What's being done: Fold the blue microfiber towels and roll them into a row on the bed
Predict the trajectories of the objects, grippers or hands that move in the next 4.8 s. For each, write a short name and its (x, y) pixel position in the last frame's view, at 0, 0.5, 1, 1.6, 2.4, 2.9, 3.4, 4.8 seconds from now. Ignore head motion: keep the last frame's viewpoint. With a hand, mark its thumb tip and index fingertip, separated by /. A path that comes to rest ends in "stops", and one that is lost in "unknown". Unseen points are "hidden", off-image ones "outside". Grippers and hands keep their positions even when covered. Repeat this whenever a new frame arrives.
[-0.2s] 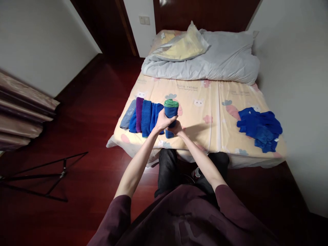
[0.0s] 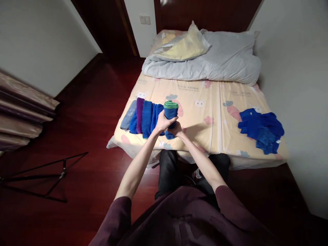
blue towel with green trim: (171, 118) (170, 118) (170, 118) (168, 126) (168, 119) (171, 114) (168, 114) (169, 119)
blue towel with small pink mark: (266, 139) (266, 139) (266, 139) (266, 139) (266, 139) (266, 139) (266, 139) (311, 128)

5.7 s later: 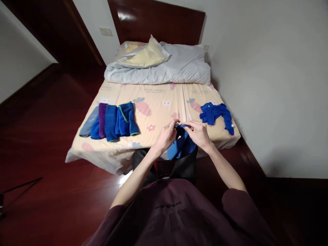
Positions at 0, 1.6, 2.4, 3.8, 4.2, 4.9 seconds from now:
blue towel with small pink mark: (181, 142) (78, 167) (156, 135) (173, 126) (172, 129) (168, 132)
right hand: (184, 126)/(179, 125) (156, 178)/(153, 178) (236, 124)/(231, 124) (212, 130)/(210, 131) (209, 138)/(207, 138) (207, 132)/(205, 129)

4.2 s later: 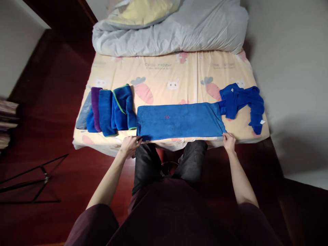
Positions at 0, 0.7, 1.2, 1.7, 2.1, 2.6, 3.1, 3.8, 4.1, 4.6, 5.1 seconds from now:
left hand: (141, 139)/(141, 136) (135, 124)/(136, 117) (129, 125)/(131, 116) (143, 142)/(147, 139) (140, 141)/(143, 142) (139, 108)/(138, 108) (136, 103)/(134, 103) (156, 113)/(152, 105) (154, 111)/(150, 104) (173, 106)/(174, 102) (174, 106)/(174, 101)
right hand: (225, 137)/(221, 136) (223, 129)/(221, 124) (221, 112)/(221, 107) (216, 105)/(217, 100) (218, 108)/(217, 106) (217, 105)/(216, 104) (218, 104)/(217, 103) (189, 111)/(190, 103) (203, 108)/(207, 103) stops

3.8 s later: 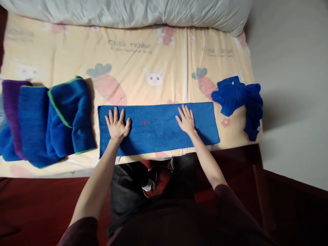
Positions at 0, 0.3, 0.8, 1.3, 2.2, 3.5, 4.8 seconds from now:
left hand: (131, 120)/(124, 109) (129, 118)/(121, 108) (155, 110)/(157, 103) (157, 109)/(157, 102) (150, 136)/(147, 126) (152, 184)/(154, 186) (167, 153)/(168, 152)
right hand: (177, 117)/(178, 106) (195, 110)/(199, 103) (196, 111)/(198, 103) (196, 111)/(198, 104) (160, 136)/(162, 125) (186, 167)/(191, 156) (165, 114)/(161, 112)

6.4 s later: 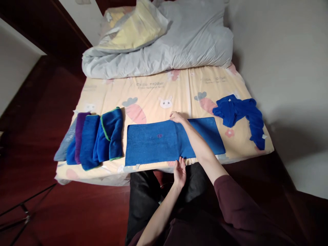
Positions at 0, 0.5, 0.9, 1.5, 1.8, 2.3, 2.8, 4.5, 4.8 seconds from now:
blue towel with small pink mark: (176, 140) (177, 140) (177, 141) (174, 171) (151, 200) outside hidden (158, 150) (160, 152)
left hand: (177, 162)/(178, 159) (178, 162)/(178, 159) (177, 165)/(177, 163) (142, 179)/(141, 171) (65, 156)/(76, 148) outside/(17, 114) outside/(22, 167) (140, 164)/(139, 165) (143, 168)/(141, 170)
right hand: (171, 120)/(170, 118) (171, 122)/(171, 120) (173, 117)/(173, 116) (185, 109)/(187, 108) (215, 119)/(212, 98) (284, 126)/(256, 92) (319, 229)/(272, 161) (179, 166)/(185, 164) (179, 169)/(184, 166)

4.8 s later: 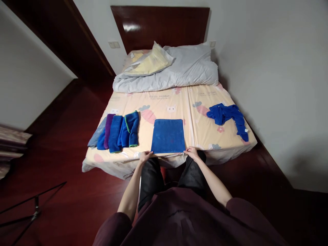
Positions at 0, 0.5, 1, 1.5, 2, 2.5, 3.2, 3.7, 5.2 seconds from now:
blue towel with small pink mark: (169, 136) (169, 139) (168, 137) (167, 137) (168, 136) (167, 136) (166, 128) (166, 128) (167, 135)
left hand: (155, 152)/(152, 155) (156, 154)/(153, 159) (156, 135)/(151, 141) (154, 125)/(155, 125) (155, 123)/(157, 124) (157, 123)/(157, 123) (160, 121)/(161, 116) (166, 129)/(164, 124) (155, 151)/(154, 150)
right hand: (182, 151)/(186, 152) (184, 154)/(187, 154) (181, 138)/(184, 140) (178, 123)/(180, 123) (180, 122)/(180, 123) (179, 122)/(179, 122) (169, 121)/(168, 117) (168, 129)/(167, 124) (185, 148)/(184, 146)

